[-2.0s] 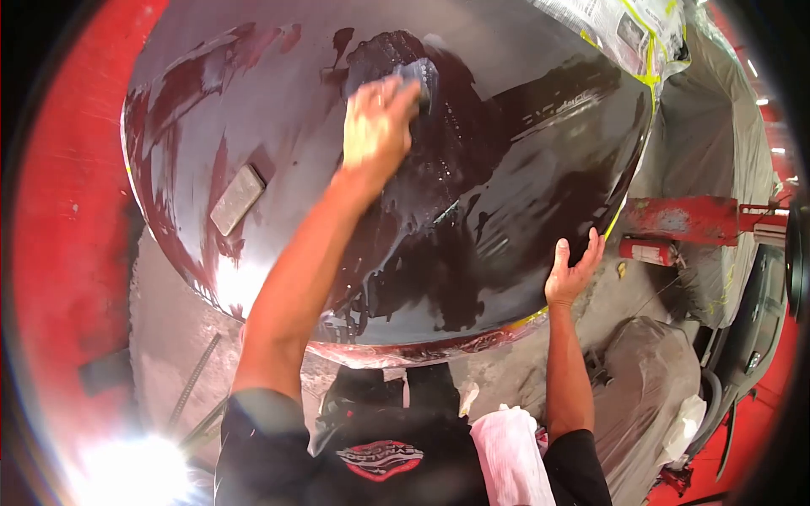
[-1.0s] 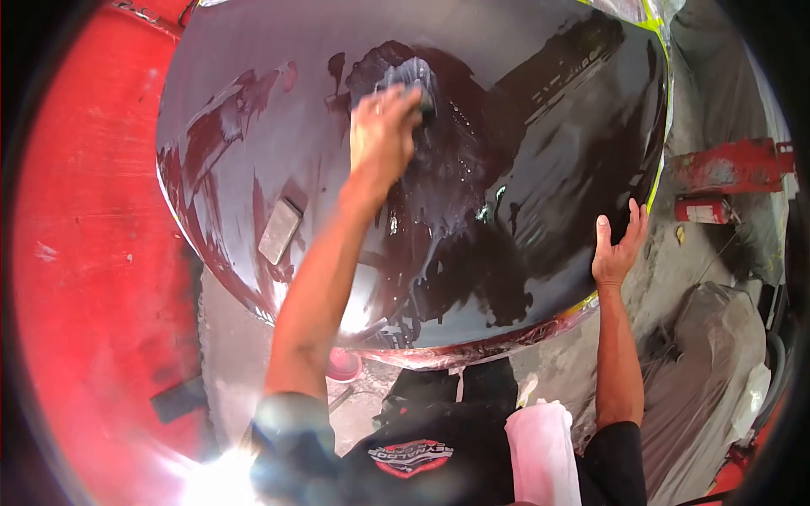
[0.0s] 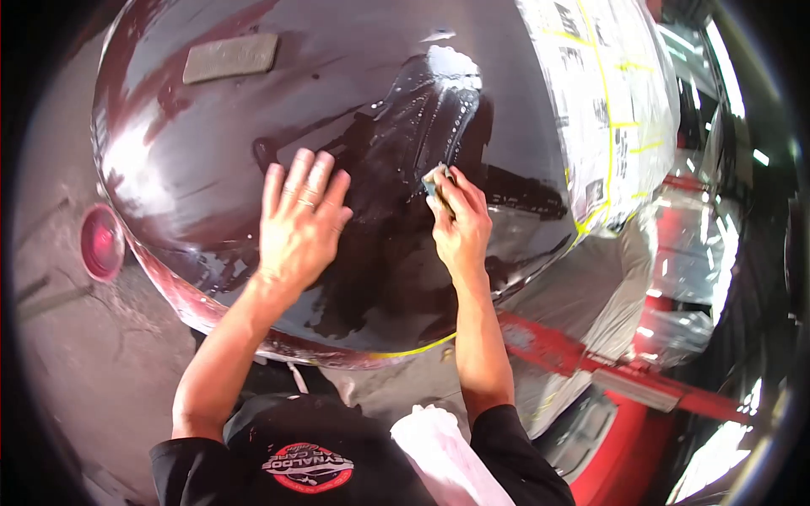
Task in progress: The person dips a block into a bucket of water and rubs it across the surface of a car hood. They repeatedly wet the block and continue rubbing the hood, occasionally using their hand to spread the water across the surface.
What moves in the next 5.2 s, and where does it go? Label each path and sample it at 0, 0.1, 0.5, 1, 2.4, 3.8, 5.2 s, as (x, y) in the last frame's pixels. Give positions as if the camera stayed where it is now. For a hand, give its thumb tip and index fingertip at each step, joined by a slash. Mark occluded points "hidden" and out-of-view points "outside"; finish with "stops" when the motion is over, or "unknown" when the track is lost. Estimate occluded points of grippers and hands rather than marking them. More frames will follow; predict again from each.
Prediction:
small sanding block wrapped in sandpaper: (437, 182) (441, 181) (447, 167) (451, 108) (468, 96) (451, 106) (465, 85)
left hand: (339, 207)/(341, 170) (290, 181)/(275, 137) (246, 107)/(204, 59) (249, 107)/(209, 57) stops
right hand: (433, 197)/(438, 172) (442, 197)/(438, 174) (455, 176)/(448, 157) (458, 126)/(454, 99) (462, 96)/(467, 86) (466, 119)/(458, 92) (467, 104)/(464, 76)

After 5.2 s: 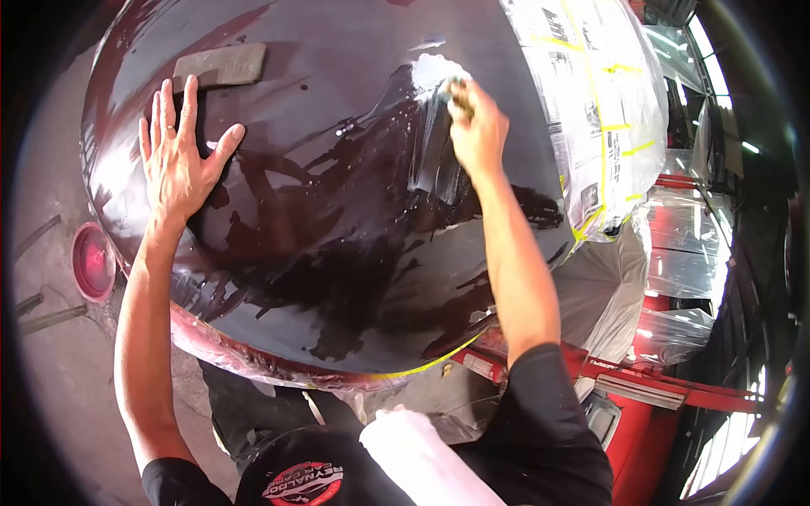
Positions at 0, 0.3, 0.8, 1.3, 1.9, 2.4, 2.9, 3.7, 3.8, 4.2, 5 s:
small sanding block wrapped in sandpaper: (456, 94) (429, 122) (445, 114) (448, 134) (450, 147) (451, 97) (416, 151) (404, 178) (452, 128) (411, 181) (451, 158)
right hand: (458, 113)/(454, 84) (436, 145)/(432, 117) (444, 130)/(444, 106) (448, 148)/(449, 130) (450, 158)/(453, 138) (450, 103)/(452, 84) (414, 163)/(427, 138) (483, 316)/(501, 308) (488, 319)/(501, 309) stops

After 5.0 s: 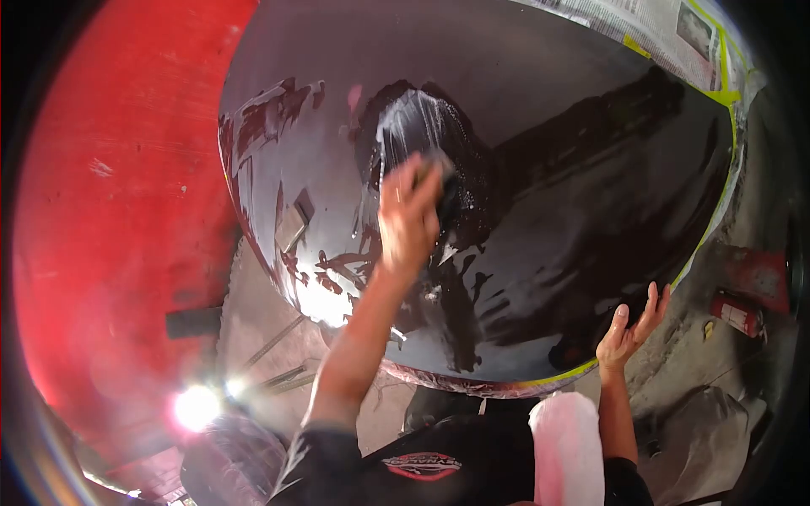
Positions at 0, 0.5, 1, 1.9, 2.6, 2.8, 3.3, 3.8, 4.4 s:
small sanding block wrapped in sandpaper: (434, 171) (441, 97) (430, 195) (403, 117) (420, 110) (440, 184) (436, 109) (458, 153) (455, 172)
left hand: (425, 186)/(437, 163) (443, 128)/(451, 102) (426, 187)/(430, 165) (408, 141)/(412, 117) (427, 135)/(430, 110) (432, 199)/(445, 179) (439, 131)/(443, 106) (458, 175)/(468, 155) (454, 188)/(440, 153)

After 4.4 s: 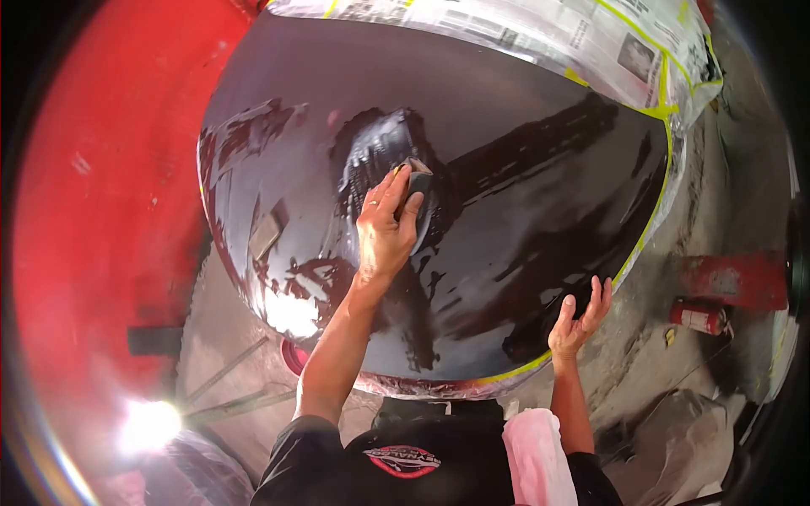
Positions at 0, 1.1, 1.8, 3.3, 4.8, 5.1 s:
small sanding block wrapped in sandpaper: (415, 180) (458, 82) (460, 75) (465, 82) (449, 126) (453, 100)
left hand: (414, 193)/(403, 164) (455, 93)/(460, 75) (451, 98)/(460, 81) (458, 88)/(472, 75) (445, 135)/(453, 118) (450, 111)/(463, 96)
right hand: (571, 293)/(597, 275) (573, 296)/(595, 274) (573, 296)/(597, 277) (582, 226)/(629, 245) stops

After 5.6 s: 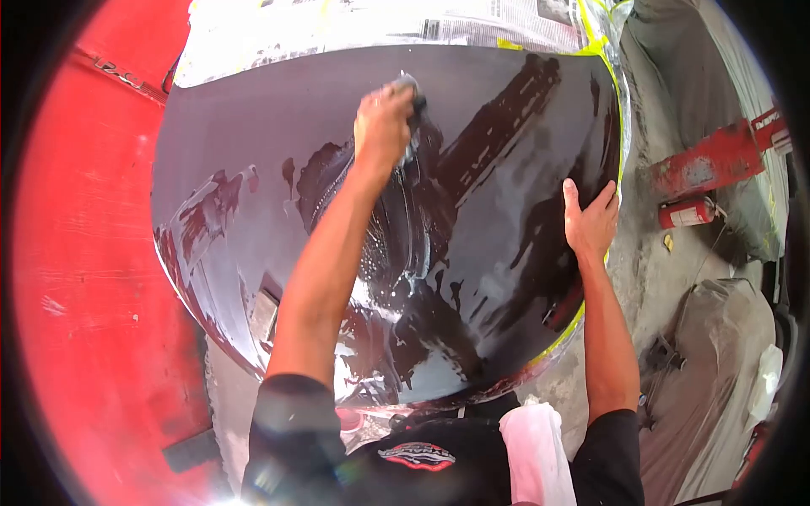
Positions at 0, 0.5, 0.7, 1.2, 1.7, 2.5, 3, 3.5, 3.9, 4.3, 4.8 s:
small sanding block wrapped in sandpaper: (408, 94) (405, 119) (401, 88) (399, 118) (408, 92) (420, 118) (414, 91) (412, 111) (416, 190) (328, 462) (360, 432)
left hand: (412, 113)/(418, 94) (404, 124)/(410, 105) (404, 90)/(402, 77) (404, 124)/(401, 107) (406, 104)/(413, 89) (411, 121)/(422, 104) (409, 101)/(414, 85) (408, 114)/(416, 96) (409, 210)/(415, 183) (325, 465)/(319, 455) (361, 428)/(353, 432)

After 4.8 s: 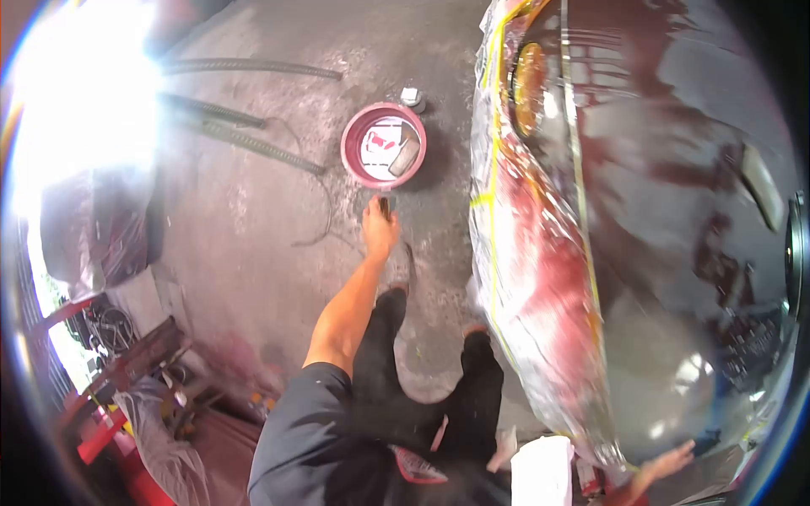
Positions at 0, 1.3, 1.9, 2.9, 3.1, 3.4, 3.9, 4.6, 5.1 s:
small sanding block wrapped in sandpaper: (385, 206) (743, 328) hidden hidden hidden hidden hidden hidden hidden
left hand: (393, 207)/(378, 194) (734, 343)/(751, 312) unknown

